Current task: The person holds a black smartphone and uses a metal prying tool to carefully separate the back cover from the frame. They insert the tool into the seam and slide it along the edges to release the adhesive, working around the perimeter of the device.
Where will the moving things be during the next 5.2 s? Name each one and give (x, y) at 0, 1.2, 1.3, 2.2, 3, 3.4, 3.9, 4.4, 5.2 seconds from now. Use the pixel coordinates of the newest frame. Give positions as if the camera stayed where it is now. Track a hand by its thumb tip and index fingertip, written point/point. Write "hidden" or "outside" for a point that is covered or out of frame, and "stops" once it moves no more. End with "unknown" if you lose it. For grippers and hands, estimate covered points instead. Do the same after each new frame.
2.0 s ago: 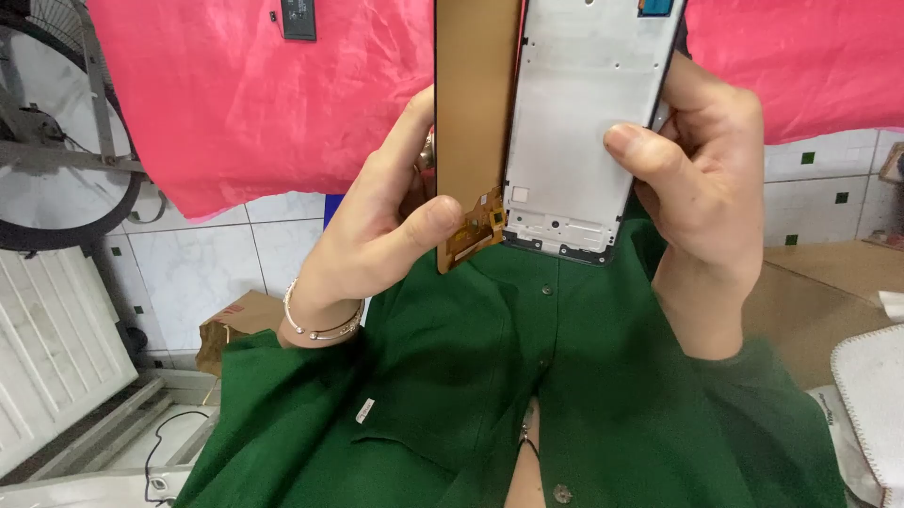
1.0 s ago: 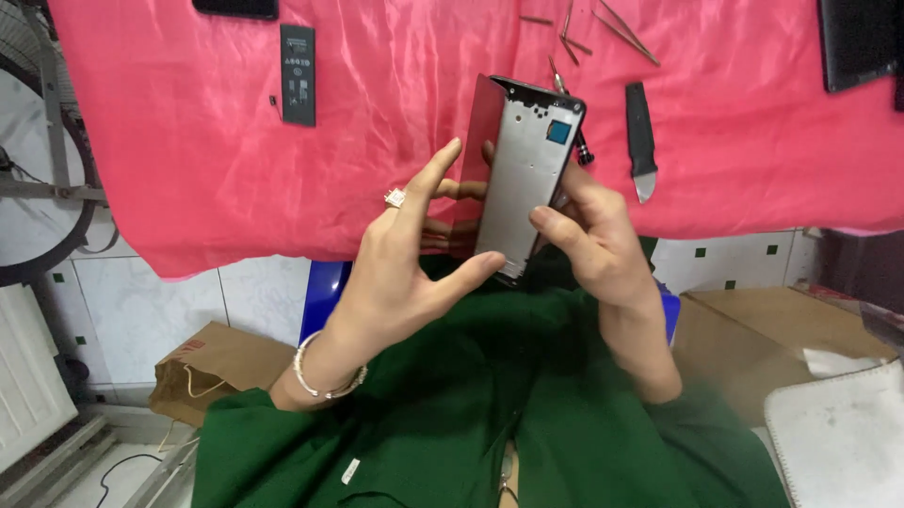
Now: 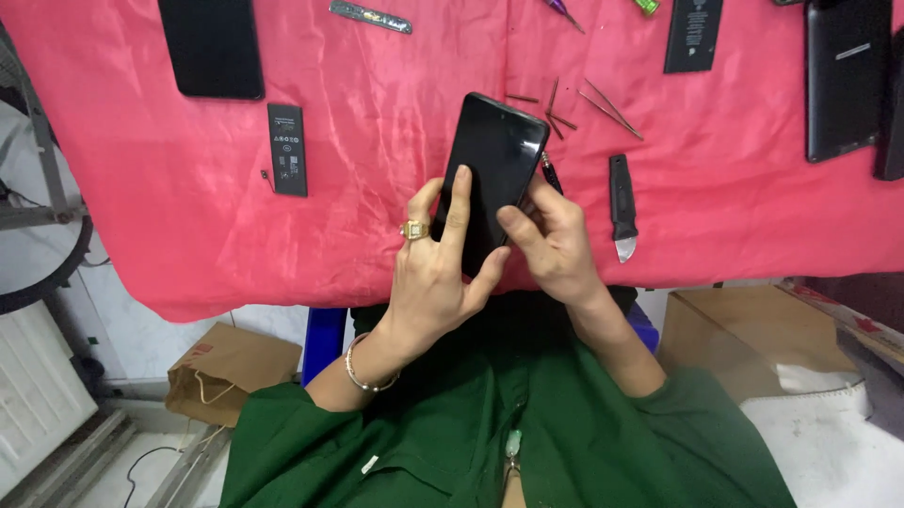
black smartphone: (489, 181) (530, 219) (528, 215) (553, 229) (553, 228) (524, 214) (475, 246) (451, 215) (475, 271)
black-handled metal prying tool: (623, 207) (623, 207) (623, 207) (623, 207) (623, 207) (623, 207) (623, 207) (626, 194) (672, 188)
left hand: (508, 248)/(465, 171) (530, 310)/(464, 195) (552, 317)/(464, 191) (546, 323)/(486, 217) (555, 299)/(499, 220) (545, 275)/(492, 209) (502, 245)/(492, 185) (458, 197)/(482, 175) (505, 285)/(539, 248)
right hand: (506, 208)/(496, 197) (550, 243)/(536, 197) (540, 254)/(531, 186) (590, 257)/(552, 198) (590, 269)/(574, 216) (540, 244)/(533, 187) (513, 253)/(514, 199) (602, 207)/(637, 179) (691, 188)/(696, 193)

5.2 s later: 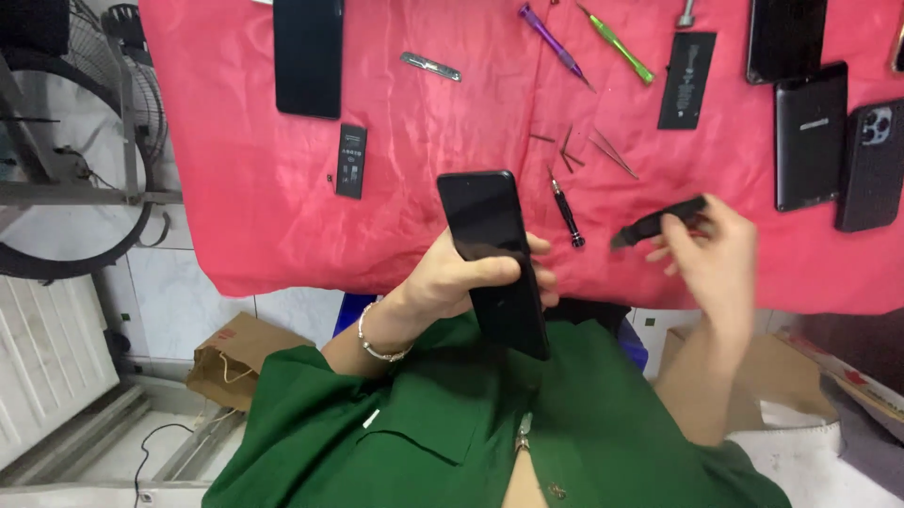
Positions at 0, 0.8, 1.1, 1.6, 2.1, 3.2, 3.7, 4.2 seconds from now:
black smartphone: (494, 261) (476, 265) (479, 277) (511, 286) (502, 257) (511, 316) (525, 304) (514, 300)
black-handled metal prying tool: (658, 223) (598, 305) (591, 321) (595, 332) (608, 322) (636, 301) (628, 261) (624, 256)
left hand: (516, 271)/(543, 249) (500, 281)/(518, 258) (502, 292)/(520, 261) (514, 276)/(541, 273) (516, 251)/(533, 242) (502, 313)/(539, 317) (551, 285)/(570, 293) (530, 288)/(555, 284)
right hand: (668, 222)/(672, 226) (595, 306)/(596, 285) (599, 331)/(600, 304) (588, 335)/(584, 314) (588, 314)/(582, 293) (600, 310)/(602, 277) (605, 289)/(598, 255) (597, 280)/(603, 257)

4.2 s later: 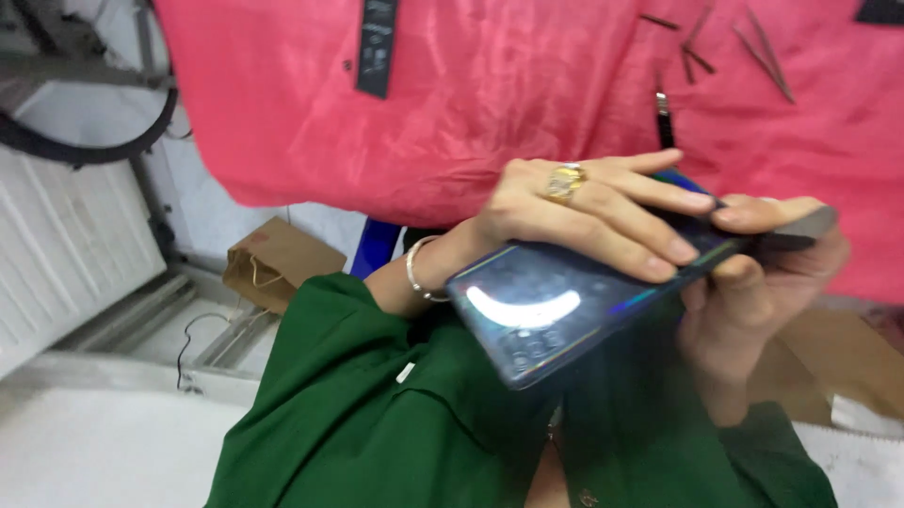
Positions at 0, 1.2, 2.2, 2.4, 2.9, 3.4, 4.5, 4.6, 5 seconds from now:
black smartphone: (586, 279) (583, 269) (563, 266) (565, 224) (553, 158) (555, 192) (557, 168) stops
black-handled metal prying tool: (791, 233) (681, 187) (668, 203) (647, 199) (650, 255) (664, 315) (699, 312) (700, 313) (683, 321)
left hand: (629, 279)/(673, 276) (580, 343)/(622, 324) (603, 312)/(611, 263) (614, 256)/(615, 204) (556, 157)/(511, 47) (594, 228)/(505, 62) (563, 200)/(539, 156) (564, 205)/(539, 150) (578, 196)/(579, 206)
right hand: (734, 269)/(737, 225) (667, 206)/(646, 196) (648, 229)/(628, 214) (620, 227)/(623, 230) (609, 219)/(632, 209) (615, 276)/(645, 267) (643, 303)/(634, 267) (643, 305)/(634, 268) (618, 293)/(642, 260)

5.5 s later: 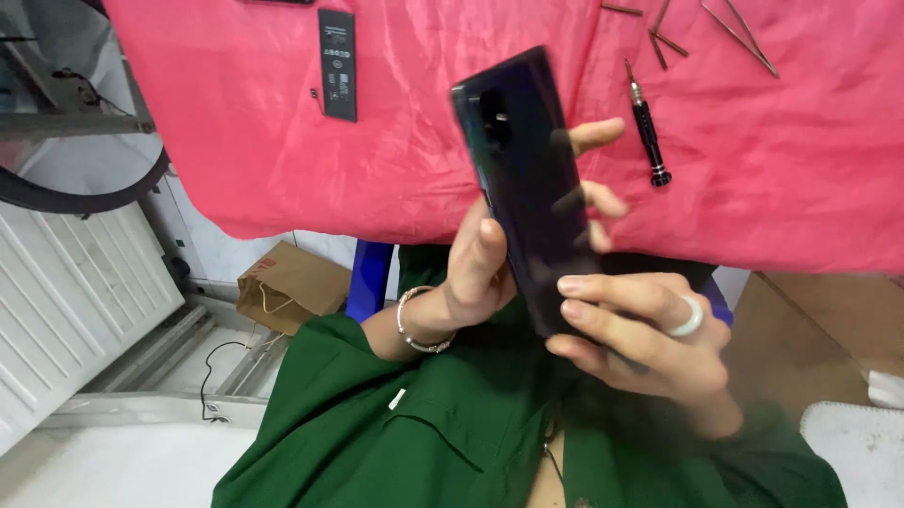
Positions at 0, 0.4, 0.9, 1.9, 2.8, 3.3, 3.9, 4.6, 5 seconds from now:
black smartphone: (530, 190) (556, 208) (549, 208) (557, 207) (575, 207) (576, 232) (549, 272) (550, 282) (563, 248)
black-handled metal prying tool: (650, 311) (632, 294) (591, 298) (600, 307) (641, 306) (666, 237) (652, 202) (660, 225) (665, 240)
left hand: (490, 228)/(601, 146) (485, 210)/(571, 269) (497, 220)/(599, 161) (515, 236)/(557, 134) (545, 227)/(568, 139) (563, 216)/(623, 186) (570, 219)/(593, 278) (572, 229)/(592, 281) (569, 217)/(578, 272)
right hand: (549, 338)/(567, 309) (608, 307)/(628, 222) (551, 274)/(553, 266) (562, 334)/(563, 289) (580, 294)/(573, 267) (557, 257)/(578, 242) (549, 243)/(616, 257) (572, 242)/(620, 253) (564, 261)/(591, 245)

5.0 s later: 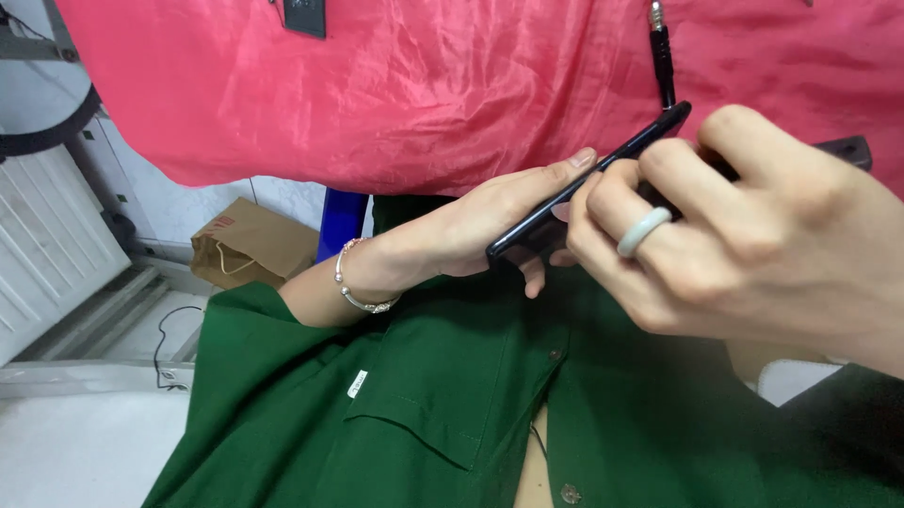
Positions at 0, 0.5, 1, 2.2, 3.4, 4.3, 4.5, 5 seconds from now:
black smartphone: (582, 190) (553, 240) (550, 254) (546, 242) (549, 268) (542, 262) (542, 263) (535, 265)
black-handled metal prying tool: (723, 172) hidden hidden (666, 207) hidden hidden hidden hidden
left hand: (594, 153)/(595, 220) (591, 187)/(603, 231) (594, 217)/(608, 258) (600, 187)/(597, 242) (593, 237)/(589, 264) (589, 223)/(577, 252) (592, 224)/(583, 257) (580, 242)/(575, 249)
right hand: (596, 199)/(626, 181) (609, 181)/(636, 212) (604, 213)/(590, 217) (590, 210)/(617, 225) (589, 236)/(599, 239) (596, 218)/(610, 234) (585, 227)/(609, 235) (586, 227)/(603, 243)

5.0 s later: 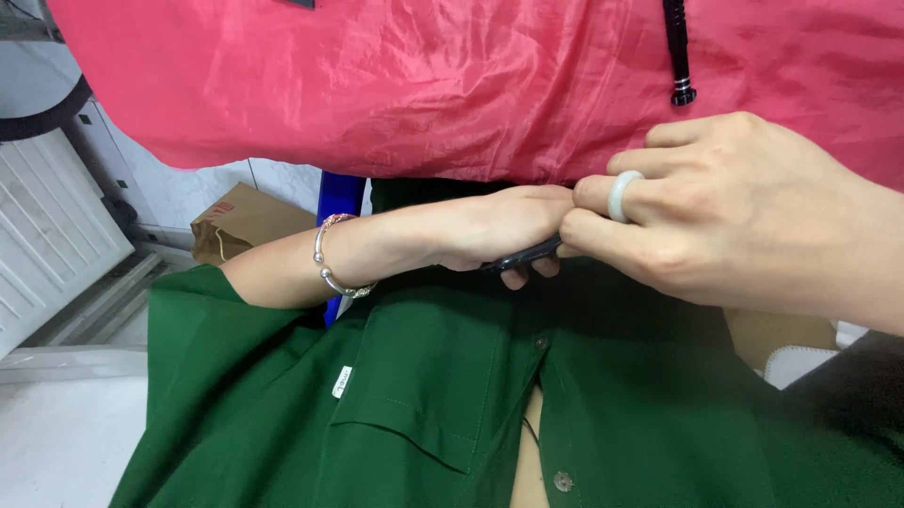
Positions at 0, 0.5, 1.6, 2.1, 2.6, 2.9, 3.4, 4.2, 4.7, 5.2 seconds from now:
black smartphone: (537, 253) (534, 248) (581, 254) (627, 192) (639, 146) outside outside (572, 0) (535, 51) (617, 189)
black-handled metal prying tool: hidden hidden (566, 227) (789, 47) outside (876, 135) (749, 217) (736, 267) (703, 249) (796, 54)
left hand: (585, 228)/(580, 236) (562, 246)/(574, 228) (626, 237)/(630, 276) (626, 163)/(665, 232) (592, 99)/(710, 170) outside (481, 6)/outside (401, 48)/(742, 81) (401, 83)/(715, 9) (571, 217)/(608, 211)
right hand: (591, 213)/(609, 229) (582, 209)/(595, 212) (593, 171)/(622, 195) (757, 44)/(741, 42) outside/(897, 68) (836, 127)/(857, 109) (710, 222)/(724, 212) (735, 291)/(692, 223) (628, 239)/(663, 195) (682, 61)/(674, 51)

